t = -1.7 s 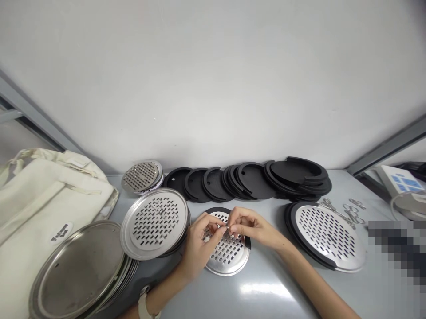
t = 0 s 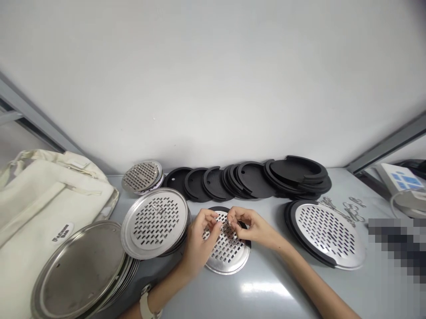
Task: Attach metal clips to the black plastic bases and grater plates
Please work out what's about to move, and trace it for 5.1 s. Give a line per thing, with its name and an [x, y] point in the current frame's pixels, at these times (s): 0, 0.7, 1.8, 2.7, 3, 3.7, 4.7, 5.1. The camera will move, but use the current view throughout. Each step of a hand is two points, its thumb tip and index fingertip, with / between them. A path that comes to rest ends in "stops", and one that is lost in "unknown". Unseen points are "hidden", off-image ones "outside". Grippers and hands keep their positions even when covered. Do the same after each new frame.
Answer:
left hand: [218, 224]/[217, 219] [219, 223]/[219, 222] [221, 228]/[223, 232] [217, 226]/[221, 226] [220, 229]/[225, 230] [218, 233]/[224, 234] [221, 237]/[227, 241] [219, 234]/[224, 233]
right hand: [235, 232]/[233, 227] [233, 234]/[229, 229] [232, 235]/[228, 231] [226, 226]/[227, 227] [227, 225]/[229, 226] [229, 231]/[233, 232] [228, 224]/[235, 238] [226, 231]/[226, 230]

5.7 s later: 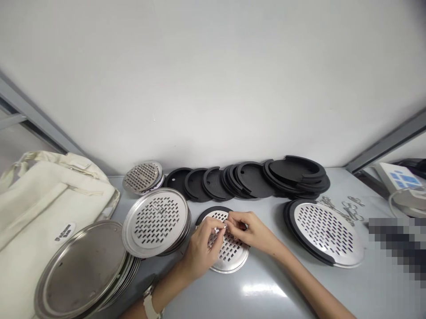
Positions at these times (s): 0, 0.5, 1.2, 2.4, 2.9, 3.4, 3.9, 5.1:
left hand: [220, 231]/[223, 229] [218, 227]/[220, 222] [220, 231]/[223, 230] [223, 226]/[225, 225] [219, 223]/[221, 222] [218, 222]/[219, 222] [216, 217]/[217, 220] [229, 231]/[224, 222]
right hand: [226, 222]/[237, 233] [227, 226]/[227, 229] [228, 218]/[235, 225] [232, 212]/[233, 218] [235, 210]/[235, 218] [227, 221]/[230, 226] [227, 224]/[229, 224] [229, 218]/[227, 223]

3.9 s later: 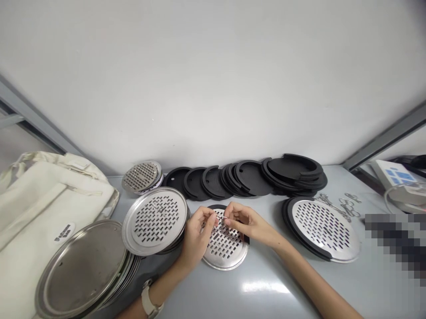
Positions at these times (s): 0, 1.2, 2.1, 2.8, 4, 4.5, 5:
round grater plate with black plastic base: [223, 237] [223, 237] [222, 244] [228, 249] [232, 252] [231, 253] [232, 264]
small metal clip: [224, 219] [225, 216] [238, 212] [246, 222] [248, 206] [243, 219] [240, 216]
left hand: [214, 215]/[216, 218] [228, 229]/[223, 220] [241, 297]/[244, 237] [236, 279]/[251, 250] [218, 222]/[218, 217] [218, 229]/[217, 221] [246, 284]/[237, 229]
right hand: [226, 222]/[228, 222] [227, 216]/[225, 220] [236, 210]/[239, 217] [248, 226]/[252, 232] [255, 206]/[247, 204] [244, 220]/[247, 217] [245, 218]/[244, 213]

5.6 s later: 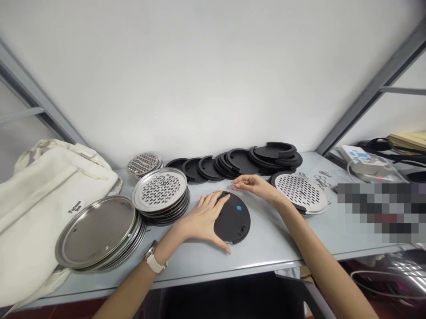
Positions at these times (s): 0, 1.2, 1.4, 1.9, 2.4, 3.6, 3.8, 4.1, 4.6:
small metal clip: [231, 186] [244, 196] [235, 190] [252, 215] [246, 197] [235, 194] stops
left hand: [230, 255]/[232, 196] [247, 250]/[252, 218] [239, 241]/[254, 224] [222, 236]/[241, 233] [236, 230]/[236, 202] [226, 221]/[237, 210] [227, 221]/[237, 210] [227, 220]/[237, 209] [227, 217]/[238, 209]
right hand: [236, 185]/[233, 185] [250, 190]/[253, 195] [239, 187]/[241, 191] [257, 213]/[259, 219] [249, 197]/[251, 201] [240, 194]/[236, 194] stops

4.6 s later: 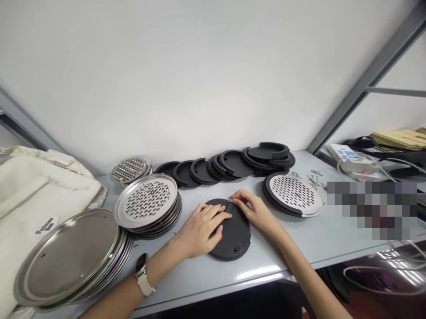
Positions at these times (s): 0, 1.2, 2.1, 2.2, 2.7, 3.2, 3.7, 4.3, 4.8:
round grater plate with black plastic base: [225, 229] [223, 237] stops
left hand: [221, 226]/[233, 217] [229, 216]/[222, 218] stops
right hand: [235, 199]/[232, 202] [232, 204]/[236, 213] stops

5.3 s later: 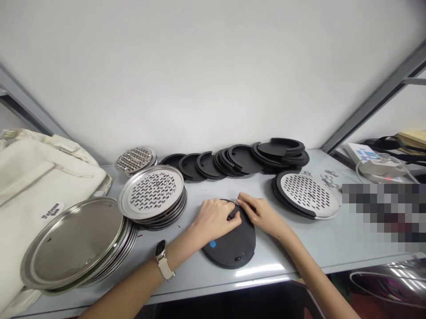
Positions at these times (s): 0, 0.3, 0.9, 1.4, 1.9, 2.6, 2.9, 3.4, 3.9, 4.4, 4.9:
small metal clip: [237, 202] [237, 203] [236, 204] [236, 205] [237, 204] [242, 197] [244, 192] [236, 204] [237, 206] stops
right hand: [240, 202]/[243, 211] [239, 201]/[242, 211] [239, 203]/[243, 212] [240, 205]/[244, 213] [239, 204]/[244, 213] [242, 200]/[248, 208] [247, 194]/[249, 201] [239, 205]/[244, 215] [238, 206]/[244, 217] stops

